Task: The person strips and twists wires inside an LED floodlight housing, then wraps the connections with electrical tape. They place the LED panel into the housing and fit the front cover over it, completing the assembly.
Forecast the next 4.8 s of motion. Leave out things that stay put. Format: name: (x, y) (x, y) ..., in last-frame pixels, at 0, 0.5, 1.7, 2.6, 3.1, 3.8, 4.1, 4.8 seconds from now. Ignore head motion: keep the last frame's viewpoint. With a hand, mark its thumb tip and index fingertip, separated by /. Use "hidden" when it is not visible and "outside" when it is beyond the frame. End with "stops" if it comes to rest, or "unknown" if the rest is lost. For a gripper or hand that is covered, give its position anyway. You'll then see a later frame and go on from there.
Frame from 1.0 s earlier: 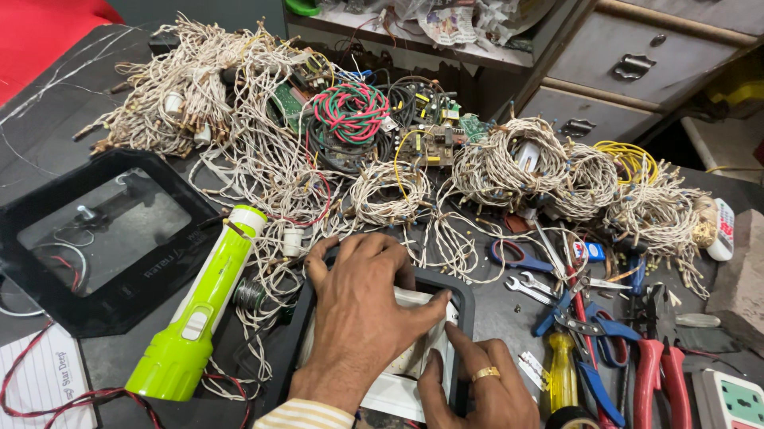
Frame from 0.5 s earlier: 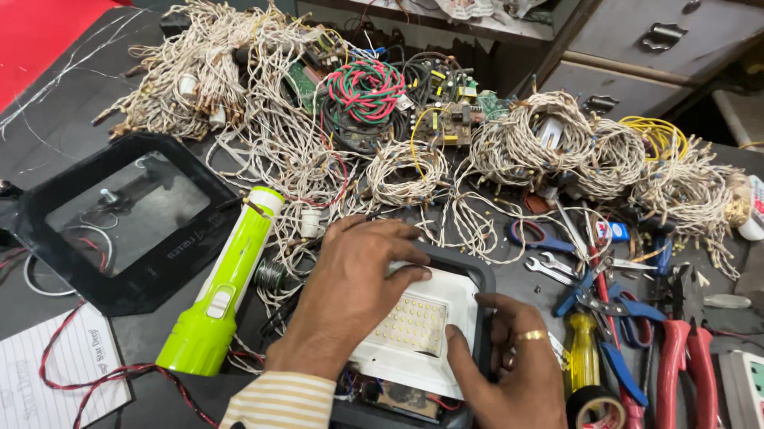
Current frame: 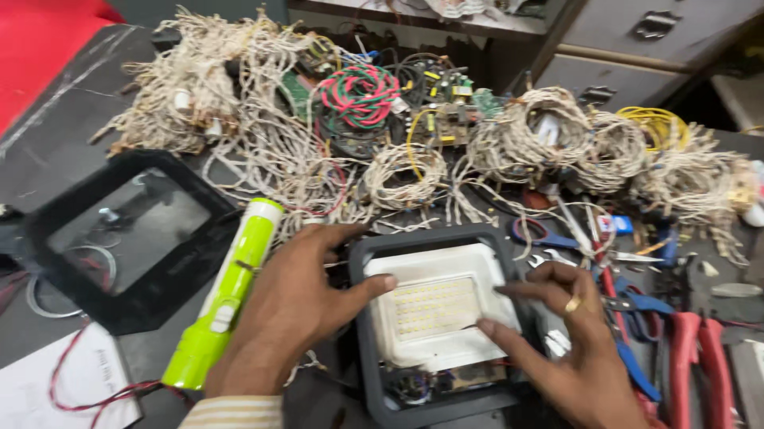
left hand: (393, 282)/(359, 228) (384, 264)/(373, 229) (410, 377)/(428, 303) (402, 378)/(420, 331) (421, 369)/(424, 322) (426, 365)/(419, 299) (426, 379)/(421, 301) (429, 345)/(420, 285)
right hand: (489, 333)/(508, 291) (462, 379)/(457, 344) (473, 376)/(459, 349) (499, 413)/(476, 372) (467, 420)/(462, 383) (476, 369)/(470, 333) (471, 376)/(472, 332) (485, 334)/(483, 305)

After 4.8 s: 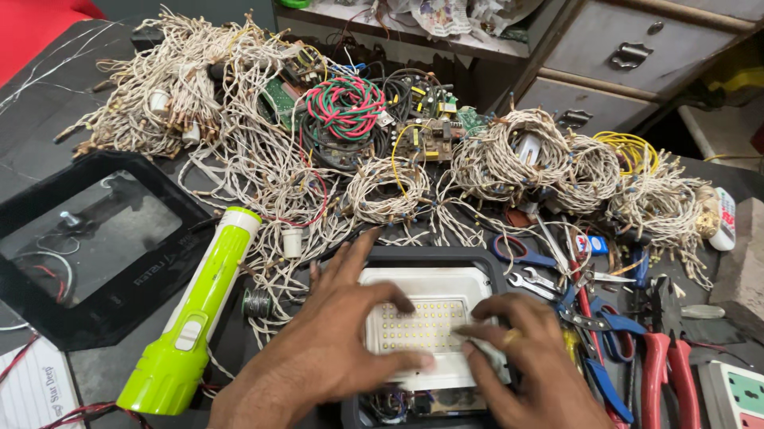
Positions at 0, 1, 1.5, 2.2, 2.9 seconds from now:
dark grey floodlight housing: (427, 343) (437, 335) (433, 330) (439, 324) (455, 322)
white LED panel with reflector: (426, 327) (437, 318) (433, 315) (435, 313) (450, 305)
left hand: (414, 367)/(405, 303) (373, 324)/(351, 239) (377, 325)/(354, 231) (290, 315)/(277, 296) (289, 315)/(292, 284)
right hand: (470, 354)/(468, 324) (498, 319)/(513, 291) (494, 318)/(502, 293) (444, 371)/(451, 337) (417, 420)/(417, 354)

